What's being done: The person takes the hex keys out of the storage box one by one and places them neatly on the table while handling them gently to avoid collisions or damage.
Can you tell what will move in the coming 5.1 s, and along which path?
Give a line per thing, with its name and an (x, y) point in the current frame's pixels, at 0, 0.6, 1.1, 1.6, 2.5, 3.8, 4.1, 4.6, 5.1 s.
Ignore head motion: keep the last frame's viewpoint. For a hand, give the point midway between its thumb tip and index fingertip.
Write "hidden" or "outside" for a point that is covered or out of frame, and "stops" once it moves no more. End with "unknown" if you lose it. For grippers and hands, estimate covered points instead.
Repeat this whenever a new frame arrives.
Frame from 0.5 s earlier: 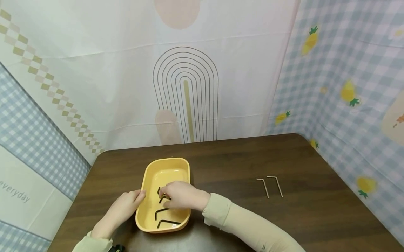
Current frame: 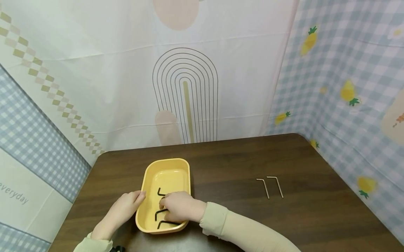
black hex key: (162, 211) (162, 211) (157, 215) (157, 218) (158, 218) (167, 208) (168, 207) (176, 193) (189, 177)
right hand: (167, 213) (168, 212) (160, 214) (161, 214) (162, 211) (168, 208) (170, 206) (171, 190) (184, 176)

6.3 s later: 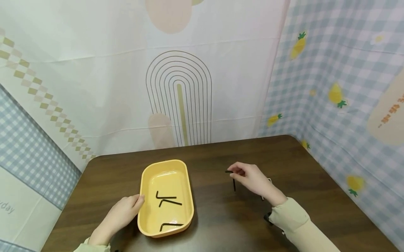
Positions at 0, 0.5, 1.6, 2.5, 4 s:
black hex key: (233, 177) (246, 177) (244, 182) (244, 182) (243, 178)
right hand: (230, 173) (243, 172) (241, 177) stops

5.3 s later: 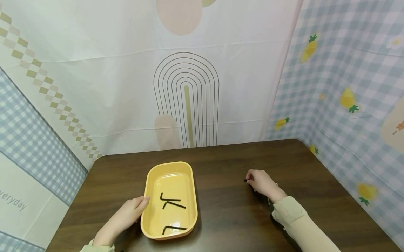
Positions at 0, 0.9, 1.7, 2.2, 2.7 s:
right hand: (248, 181) (248, 181) (258, 170) (248, 182) (250, 184)

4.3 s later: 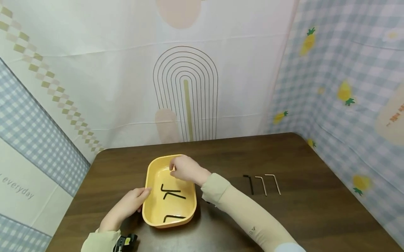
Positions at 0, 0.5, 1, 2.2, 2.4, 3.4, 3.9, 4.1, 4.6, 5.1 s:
black hex key: (169, 190) (169, 190) (169, 190) hidden hidden (169, 194) (169, 194) (169, 194) (164, 189) (163, 182)
right hand: (173, 171) (169, 182) (168, 184) (164, 188) (164, 188) (160, 195) (158, 194) (158, 194) (159, 188) (162, 180)

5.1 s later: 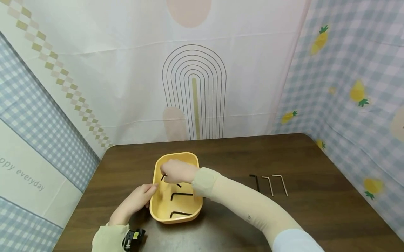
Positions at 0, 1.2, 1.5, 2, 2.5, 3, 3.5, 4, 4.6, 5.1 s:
black hex key: (170, 178) (214, 163) (233, 163) (246, 166) (248, 166) (247, 172) (246, 176) stops
right hand: (169, 177) (211, 159) (230, 159) (244, 162) (247, 161) (244, 169) (243, 173) stops

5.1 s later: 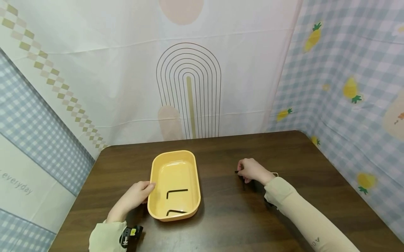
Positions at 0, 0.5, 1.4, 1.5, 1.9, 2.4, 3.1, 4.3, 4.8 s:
right hand: (239, 172) (240, 172) (240, 172) (239, 171) (231, 165) (201, 159) (177, 181) (170, 193) (171, 193)

